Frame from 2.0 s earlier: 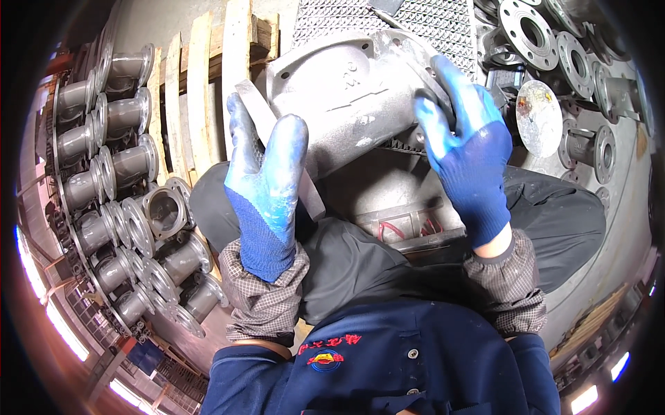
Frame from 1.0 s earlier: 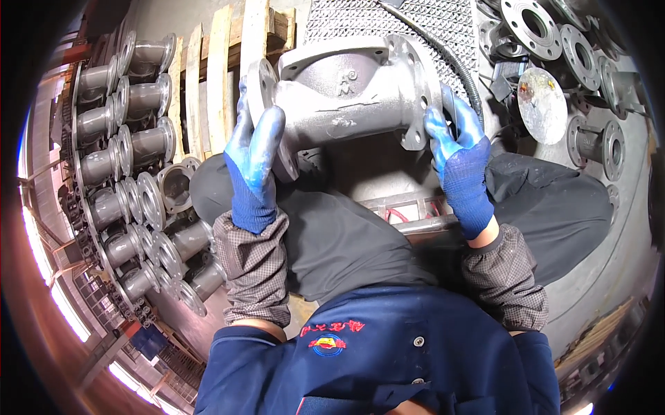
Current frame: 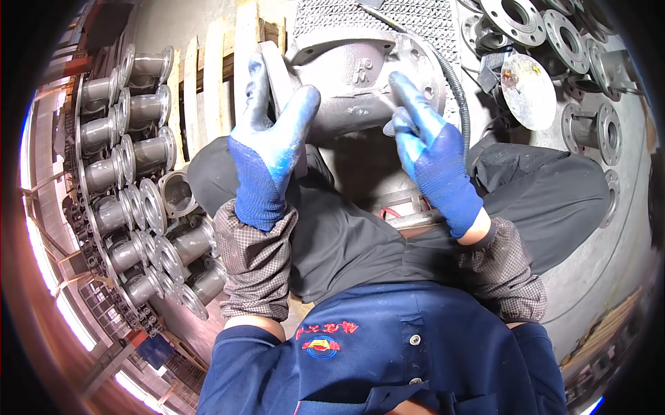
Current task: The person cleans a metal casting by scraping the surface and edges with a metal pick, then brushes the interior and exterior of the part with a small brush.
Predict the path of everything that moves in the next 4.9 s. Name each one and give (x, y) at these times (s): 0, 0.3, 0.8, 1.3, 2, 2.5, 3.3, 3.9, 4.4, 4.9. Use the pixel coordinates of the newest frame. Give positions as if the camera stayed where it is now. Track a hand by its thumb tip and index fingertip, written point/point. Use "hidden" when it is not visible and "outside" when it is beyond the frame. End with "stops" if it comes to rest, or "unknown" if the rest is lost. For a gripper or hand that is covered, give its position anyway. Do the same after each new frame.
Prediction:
grey flanged metal valve casting: (348, 85) (348, 87) (347, 84) (352, 84) (338, 76) (338, 74) (341, 74) (340, 75) (340, 76) (331, 79)
long flat metal pick: (388, 102) (398, 132) (374, 119) (409, 149) (367, 100) (365, 100) (361, 101) (365, 95) (380, 59) (381, 37)
left hand: (312, 104)/(302, 76) (309, 104)/(290, 74) (308, 99)/(258, 75) (302, 101)/(304, 74) (307, 91)/(245, 69) (311, 96)/(246, 71) (319, 100)/(248, 71) unknown
right hand: (406, 128)/(399, 78) (416, 134)/(411, 87) (374, 137)/(373, 102) (401, 149)/(370, 192) (394, 121)/(379, 94) (397, 118)/(378, 93) (401, 129)/(369, 92) (405, 120)/(373, 84) (385, 76)/(389, 40) (354, 70)/(388, 13)

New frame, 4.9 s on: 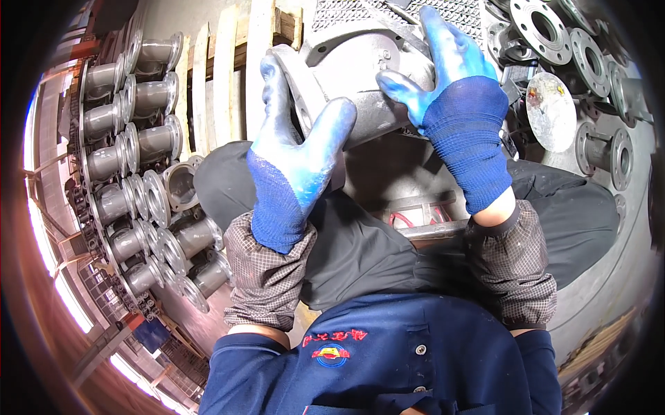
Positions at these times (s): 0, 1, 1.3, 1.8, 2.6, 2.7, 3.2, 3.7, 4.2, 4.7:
grey flanged metal valve casting: (359, 85) (353, 82) (357, 84) (369, 89) (363, 90) (364, 90) (372, 90) (376, 61) (368, 114) (372, 65)
long flat metal pick: (416, 44) (397, 64) (404, 66) (404, 107) (541, 135) (542, 135) (518, 97) (458, 135) (460, 152) (452, 142)
left hand: (349, 114)/(274, 68) (343, 117)/(271, 67) (344, 115)/(275, 70) (333, 117)/(274, 77) (339, 125)/(273, 68) (341, 124)/(274, 68) (326, 109)/(269, 69) (362, 91)/(288, 38) (276, 101)/(264, 52) (324, 67)/(332, 36)
right hand: (383, 76)/(425, 18) (381, 84)/(417, 27) (375, 89)/(419, 29) (441, 138)/(416, 102) (439, 125)/(411, 91) (441, 126)/(412, 91) (517, 98)/(518, 76) (455, 90)/(452, 76) (470, 100)/(459, 78) (467, 91)/(460, 84)

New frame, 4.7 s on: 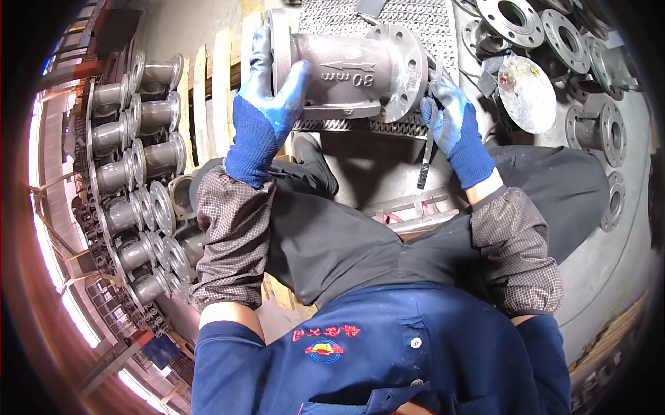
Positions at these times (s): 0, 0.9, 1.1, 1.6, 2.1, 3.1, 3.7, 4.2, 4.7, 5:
grey flanged metal valve casting: (345, 71) (330, 83) (347, 96) (357, 89) (341, 103) (327, 74) (386, 69) (383, 81) (331, 110) (319, 98)
long flat metal pick: (430, 135) (421, 131) (450, 148) (456, 136) (430, 123) (435, 8) (479, 24) (485, 41) (433, 166) (458, 216)
left hand: (302, 76)/(305, 48) (278, 65)/(251, 55) (312, 76)/(282, 45) (377, 160)/(407, 116) (281, 87)/(289, 78) (274, 38)/(292, 24) (286, 34)/(292, 17) (319, 65)/(322, 49) (284, 119)/(256, 77) (281, 126)/(255, 89)
right hand: (438, 85)/(431, 80) (434, 89)/(424, 72) (450, 99)/(444, 89) (435, 76)/(426, 62) (413, 74)/(401, 71) (419, 18)/(403, 9) (463, 33)/(458, 21) (469, 54)/(458, 47) (426, 113)/(418, 99) (450, 168)/(447, 163)

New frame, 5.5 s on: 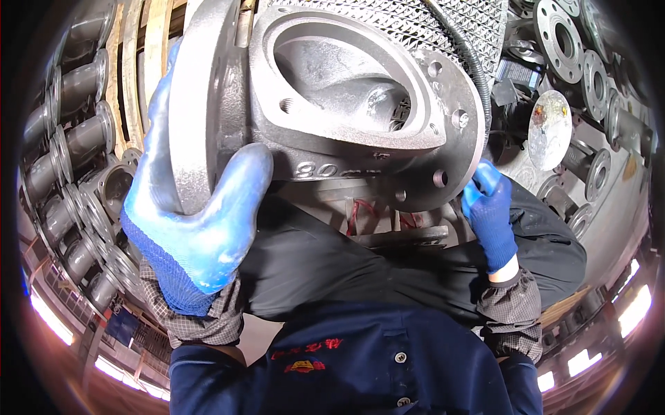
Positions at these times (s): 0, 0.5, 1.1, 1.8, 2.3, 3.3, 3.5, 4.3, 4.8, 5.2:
grey flanged metal valve casting: (327, 109) (322, 105) (320, 112) (322, 110) (323, 109) (326, 108) (328, 104) (336, 93) (378, 81) (338, 96)
long flat metal pick: (430, 180) (400, 110) (393, 105) (398, 104) (397, 105) (469, 169) (480, 181) (465, 119) (464, 149) (445, 157)
left hand: (256, 148)/(210, 82) (256, 150)/(210, 96) (253, 159)/(215, 98) (246, 144)/(207, 88) (243, 148)/(202, 106) (239, 130)/(195, 72) (241, 131)/(197, 70) (207, 109)/(202, 49) (258, 100)/(305, 32) (224, 128)/(217, 69)
right hand: (461, 171)/(458, 153) (421, 173)/(439, 153) (423, 156)/(440, 139) (434, 146)/(445, 134) (435, 142)/(444, 124) (396, 161)/(402, 137) (403, 155)/(410, 138) (459, 99)/(458, 72) (470, 112)/(465, 90) (444, 131)/(433, 114)

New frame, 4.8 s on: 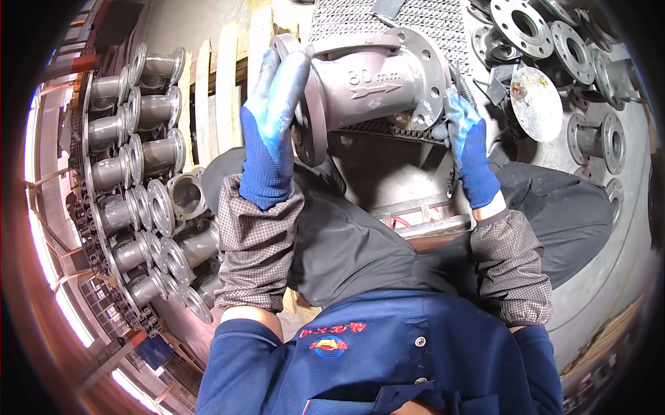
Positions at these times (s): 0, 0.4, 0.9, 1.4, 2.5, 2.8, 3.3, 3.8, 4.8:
grey flanged metal valve casting: (364, 85) (343, 100) (352, 72) (353, 112) (364, 75) (358, 69) (357, 65) (342, 72) (346, 67)
long flat metal pick: (456, 135) (442, 144) (433, 145) (457, 150) hidden hidden hidden hidden hidden
left hand: (295, 91)/(309, 54) (277, 114)/(274, 80) (329, 107)/(278, 45) (315, 111)/(267, 82) (306, 49)/(276, 17) (283, 40)/(293, 8) (298, 43)/(280, 11) (265, 58)/(255, 32) (254, 23)/(271, 20)
right hand: (448, 102)/(443, 89) (432, 120)/(424, 114) (428, 106)/(420, 114) (450, 113)/(441, 119) (538, 196)/(531, 183) (514, 189)/(508, 175) (522, 158)/(516, 145) (496, 194)/(492, 179) (499, 186)/(495, 166)

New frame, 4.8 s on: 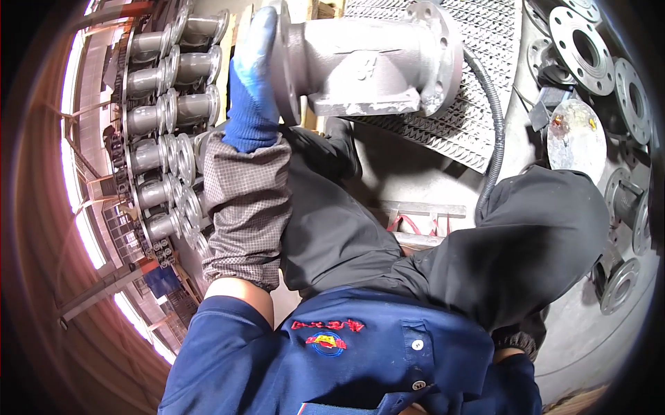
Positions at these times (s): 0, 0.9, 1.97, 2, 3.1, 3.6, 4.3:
grey flanged metal valve casting: (366, 60) (375, 62) (349, 78) (342, 78) (331, 63) (331, 65) (351, 70)
long flat metal pick: hidden hidden outside outside (481, 11) (481, 15) (534, 77)
grey rectangular plate: outside outside outside outside (440, 9) (441, 11) (443, 22)
left hand: (262, 11)/(292, 2) (315, 41)/(289, 7) (324, 99)/(287, 45) (325, 101)/(287, 46) (336, 101)/(304, 36) (342, 102)/(309, 34) (360, 89)/(320, 21)
right hand: (515, 224)/(518, 200) (572, 237)/(581, 217) (502, 7)/outside (499, 0)/outside (497, 39)/(492, 20) (488, 40)/(484, 23) (512, 47)/(509, 28)

